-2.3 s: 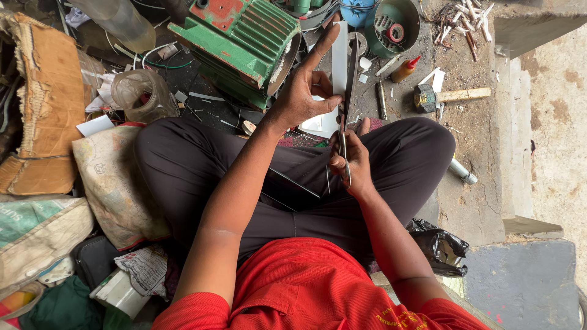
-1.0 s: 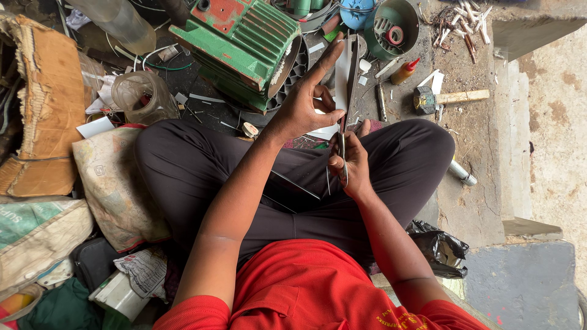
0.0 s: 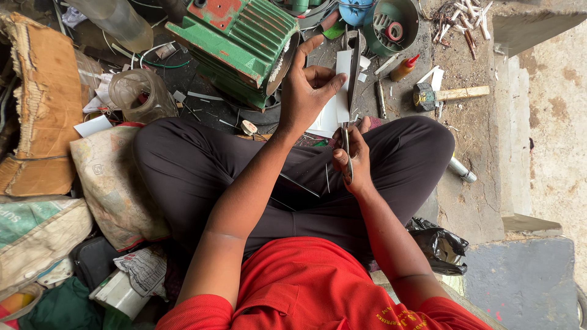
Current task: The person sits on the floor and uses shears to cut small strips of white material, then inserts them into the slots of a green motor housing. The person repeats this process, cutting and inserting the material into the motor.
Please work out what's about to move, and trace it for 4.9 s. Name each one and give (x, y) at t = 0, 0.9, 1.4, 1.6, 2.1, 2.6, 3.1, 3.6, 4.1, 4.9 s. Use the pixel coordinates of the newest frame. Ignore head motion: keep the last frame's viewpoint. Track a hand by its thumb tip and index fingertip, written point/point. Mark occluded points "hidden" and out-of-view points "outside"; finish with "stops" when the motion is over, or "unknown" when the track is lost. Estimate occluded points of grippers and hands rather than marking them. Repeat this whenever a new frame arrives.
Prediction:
large metal shears: (349, 106) (354, 100) (349, 103) (353, 101) (355, 101) (359, 100) (369, 99) (380, 105) (377, 106) (374, 106)
white insulation strip: (343, 86) (349, 94) (344, 96) (347, 101) (347, 106) (349, 113) (342, 102) (336, 110) (335, 114) (322, 115)
left hand: (345, 78)/(320, 38) (349, 86)/(328, 46) (345, 73)/(321, 36) (346, 76)/(325, 45) (347, 76)/(323, 61) (351, 86)/(327, 70) (341, 76)/(315, 68) (332, 89)/(316, 84) (331, 114)/(322, 92) (336, 126)/(312, 105)
right hand: (337, 153)/(336, 137) (339, 151)/(337, 134) (335, 154)/(335, 137) (339, 149)/(336, 137) (339, 152)/(336, 136) (346, 152)/(342, 134) (351, 136)/(350, 133) (342, 135)/(357, 129) (341, 135)/(356, 131) (337, 136)/(352, 130)

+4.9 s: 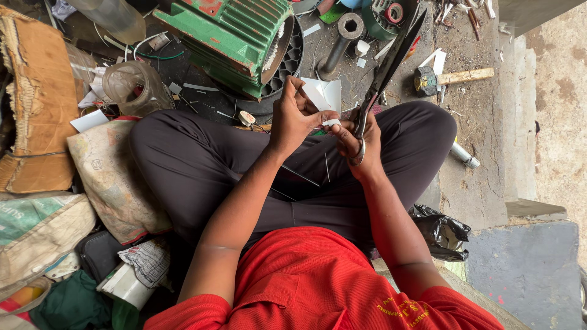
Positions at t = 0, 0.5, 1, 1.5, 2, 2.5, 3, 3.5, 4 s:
large metal shears: (373, 92) (376, 94) (336, 100) (331, 105) (377, 98) (376, 100) (374, 98) (321, 127) (318, 120)
white insulation strip: (319, 103) (330, 93) (303, 59) (308, 63) (323, 88) (331, 92) (322, 81) (297, 51) (296, 54)
left hand: (334, 113)/(309, 92) (338, 113)/(329, 92) (316, 93)/(296, 52) (317, 96)/(297, 50) (330, 114)/(316, 64) (340, 114)/(317, 78) (326, 106)/(323, 91) (304, 88)/(295, 50) (306, 92)/(286, 46)
right hand: (335, 124)/(351, 117) (338, 124)/(352, 115) (320, 146)/(328, 119) (317, 151)/(322, 125) (335, 124)/(354, 109) (342, 124)/(357, 116) (341, 128)/(349, 115) (307, 173)/(311, 146) (306, 169)/(309, 142)

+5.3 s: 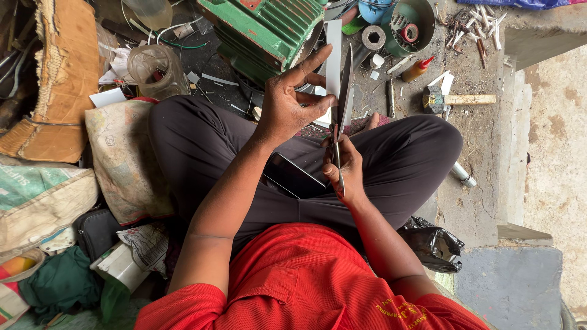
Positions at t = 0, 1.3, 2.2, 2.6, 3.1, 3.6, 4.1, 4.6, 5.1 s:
white insulation strip: (333, 60) (337, 69) (341, 86) (339, 87) (335, 92) (337, 95) (341, 102) (340, 106) (339, 112)
left hand: (333, 99)/(329, 47) (336, 109)/(332, 54) (342, 120)/(337, 67) (341, 120)/(336, 66) (337, 83)/(311, 39) (339, 84)/(314, 47) (340, 90)/(315, 64) (340, 95)/(313, 58) (338, 90)/(309, 71)

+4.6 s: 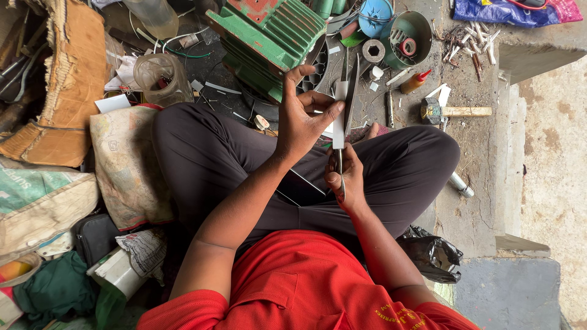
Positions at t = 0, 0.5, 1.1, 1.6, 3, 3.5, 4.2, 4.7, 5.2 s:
large metal shears: (346, 121) (346, 123) (347, 123) (350, 123) (446, 130) hidden hidden hidden hidden
white insulation strip: (339, 115) (338, 120) (340, 125) (343, 132) (327, 129) (320, 113) (327, 147) (333, 146) (332, 146)
left hand: (339, 104)/(314, 69) (338, 99)/(310, 81) (339, 105)/(311, 91) (343, 110)/(314, 97) (323, 111)/(313, 97) (299, 103)/(300, 100) (323, 125)/(324, 121) stops
right hand: (333, 178)/(328, 153) (332, 178)/(326, 153) (335, 179)/(329, 155) (338, 180)/(333, 152) (407, 151)/(422, 151) (430, 180)/(441, 180) (370, 136)/(375, 123) (326, 127)/(330, 125) (328, 128)/(329, 123)

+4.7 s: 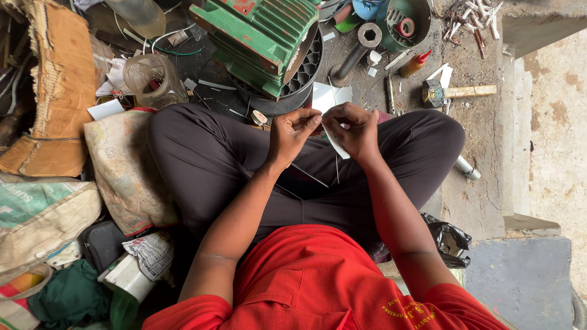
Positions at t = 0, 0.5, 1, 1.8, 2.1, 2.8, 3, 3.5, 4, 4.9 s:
white insulation strip: (334, 138) (333, 139) (325, 140) (326, 142) (328, 141) (328, 144) (329, 141) (330, 141) (322, 128) (317, 139)
left hand: (318, 118)/(321, 113) (321, 120)/(320, 114) (321, 119)/(320, 115) (323, 121)/(322, 119) (320, 118)/(323, 116) (319, 120)/(321, 115) (316, 123)/(318, 112) (323, 120)/(300, 120) (308, 113)/(286, 117) (323, 121)/(321, 111)
right hand: (325, 120)/(329, 117) (328, 121)/(328, 116) (328, 120)/(329, 117) (328, 123)/(330, 122) (328, 124)/(331, 120) (327, 122)/(328, 119) (329, 120)/(329, 120) (327, 121)/(330, 119) (330, 123)/(327, 115) (319, 133)/(326, 121)

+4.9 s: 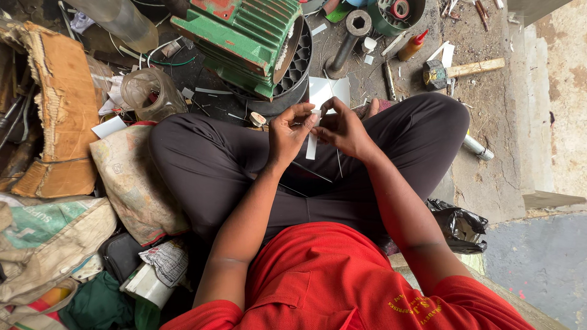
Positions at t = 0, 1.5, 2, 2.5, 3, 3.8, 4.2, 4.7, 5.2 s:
white insulation strip: (313, 135) (319, 138) (317, 137) (318, 137) (322, 140) (321, 140) (325, 135) (315, 135) (319, 114)
right hand: (314, 129)/(320, 115) (320, 117)/(320, 114) (321, 116)/(323, 114) (319, 118)/(322, 114) (324, 116)/(322, 115) (320, 117)/(319, 116) (320, 119)/(323, 113) (322, 118)/(324, 115) (316, 119)/(318, 116)

